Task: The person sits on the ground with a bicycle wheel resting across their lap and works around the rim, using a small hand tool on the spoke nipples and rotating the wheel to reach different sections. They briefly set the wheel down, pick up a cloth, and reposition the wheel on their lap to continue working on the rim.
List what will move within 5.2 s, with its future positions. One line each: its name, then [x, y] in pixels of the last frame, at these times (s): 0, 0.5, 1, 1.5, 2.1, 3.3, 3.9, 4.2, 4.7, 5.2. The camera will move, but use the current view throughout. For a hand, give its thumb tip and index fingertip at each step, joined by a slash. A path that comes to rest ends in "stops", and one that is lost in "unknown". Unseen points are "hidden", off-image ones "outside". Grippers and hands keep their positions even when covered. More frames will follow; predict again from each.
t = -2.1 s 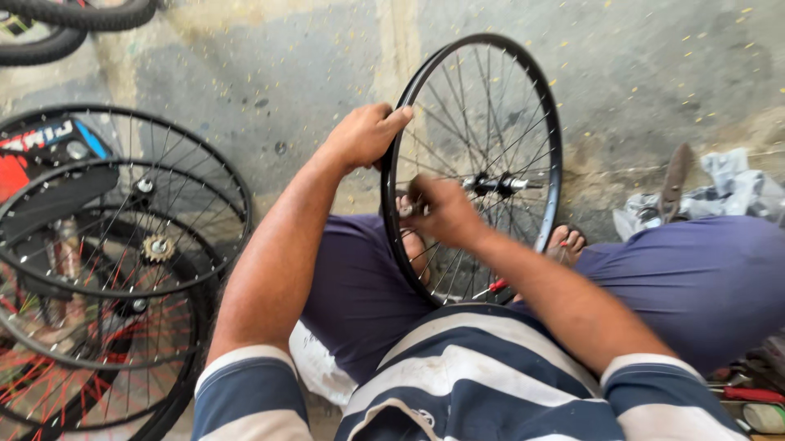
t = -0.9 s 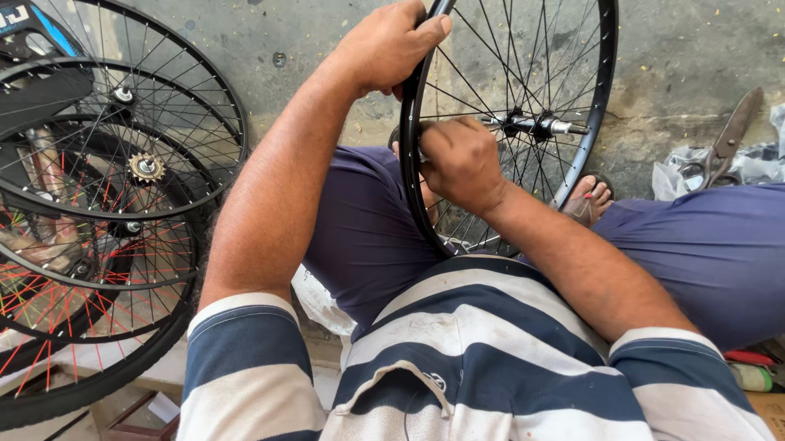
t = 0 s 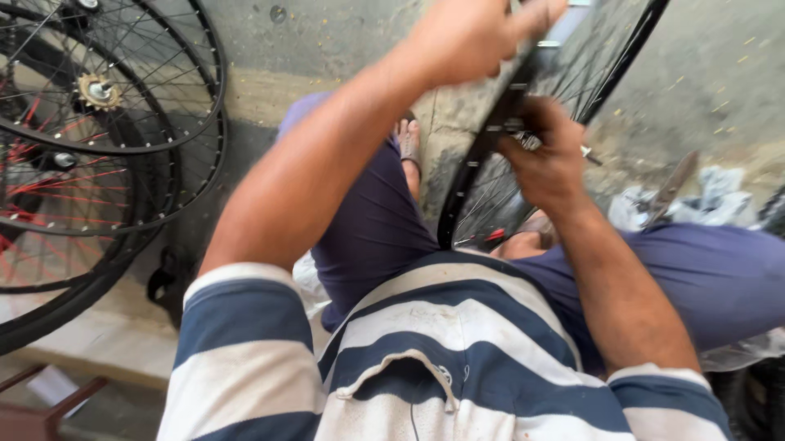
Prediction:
black spoked bicycle wheel: [552, 104] [613, 114] [597, 99] [578, 101] [574, 113] [586, 107] [599, 97] [602, 99] [600, 97] [575, 86]
small metal spoke wrench: [526, 140] [648, 134] hidden hidden [574, 150] [571, 158] [548, 145] [547, 143] [576, 167] [553, 143]
left hand: [545, 18]/[513, 38] [533, 200]/[521, 160] [511, 192]/[499, 164] [494, 205]/[483, 180] [488, 232]/[474, 208] [506, 208]/[512, 164] [528, 213]/[514, 169] [528, 212]/[516, 163] [533, 213]/[516, 161] [532, 185]/[496, 110]
right hand: [494, 141]/[511, 122] [629, 81]/[649, 109] [623, 122]/[619, 75] [545, 111]/[555, 74] [527, 144]/[560, 125] [540, 176]/[540, 133] [521, 133]/[540, 114] [564, 174]/[554, 148] [538, 164]/[557, 131] [514, 149]/[546, 136]

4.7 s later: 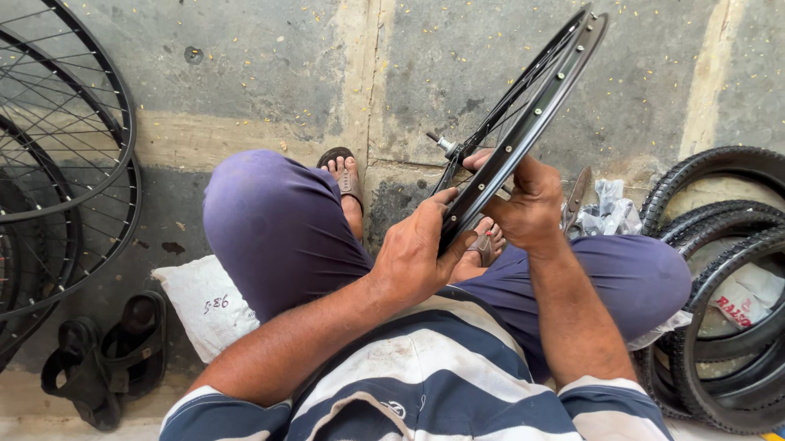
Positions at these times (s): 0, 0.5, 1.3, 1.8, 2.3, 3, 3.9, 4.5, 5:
black spoked bicycle wheel: [515, 132] [495, 124] [412, 152] [415, 155] [402, 155] [406, 143] stops
small metal spoke wrench: [503, 192] [481, 173] [395, 154] [327, 160] [325, 171] [327, 157] [333, 154] [347, 150] [344, 148]
left hand: [473, 238]/[451, 191] [469, 214]/[430, 149] [343, 197]/[318, 142] [320, 173]/[298, 163] [321, 68]/[301, 72] [341, 40]/[320, 52] [362, 58]/[335, 53] [372, 60]/[345, 52] [375, 60]/[348, 51]
right hand: [470, 192]/[483, 161] [449, 181]/[474, 167] [397, 162]/[402, 147] [327, 147]/[316, 150] [315, 182]/[317, 154] [321, 180]/[313, 149] [331, 171]/[331, 145] [343, 161]/[340, 142] [335, 158]/[328, 133]

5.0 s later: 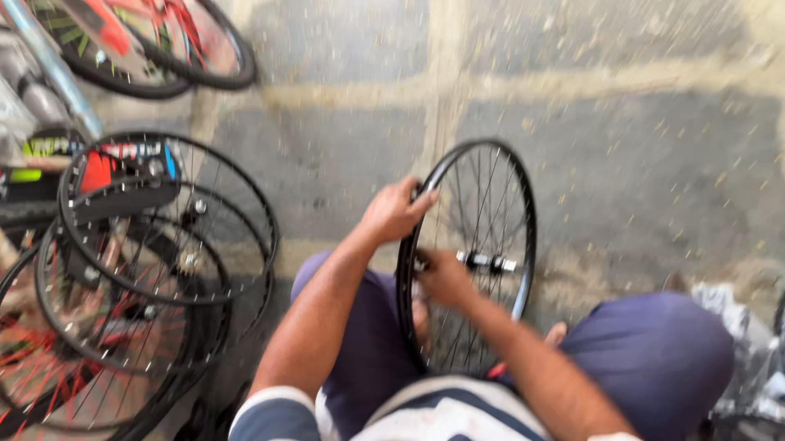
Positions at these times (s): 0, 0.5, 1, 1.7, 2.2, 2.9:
small metal spoke wrench: [420, 263] [431, 275] [432, 276] [425, 273] [413, 306] [411, 270]
left hand: [437, 195]/[420, 192] [445, 194]/[425, 193] [448, 195]/[428, 193] [443, 195]/[426, 192] [425, 231]/[408, 205] [417, 212]/[403, 222]
right hand: [411, 271]/[408, 252] [419, 281]/[428, 264] [418, 276]/[426, 260] [419, 282]/[413, 256] [417, 307]/[413, 295] [415, 274]/[414, 263]

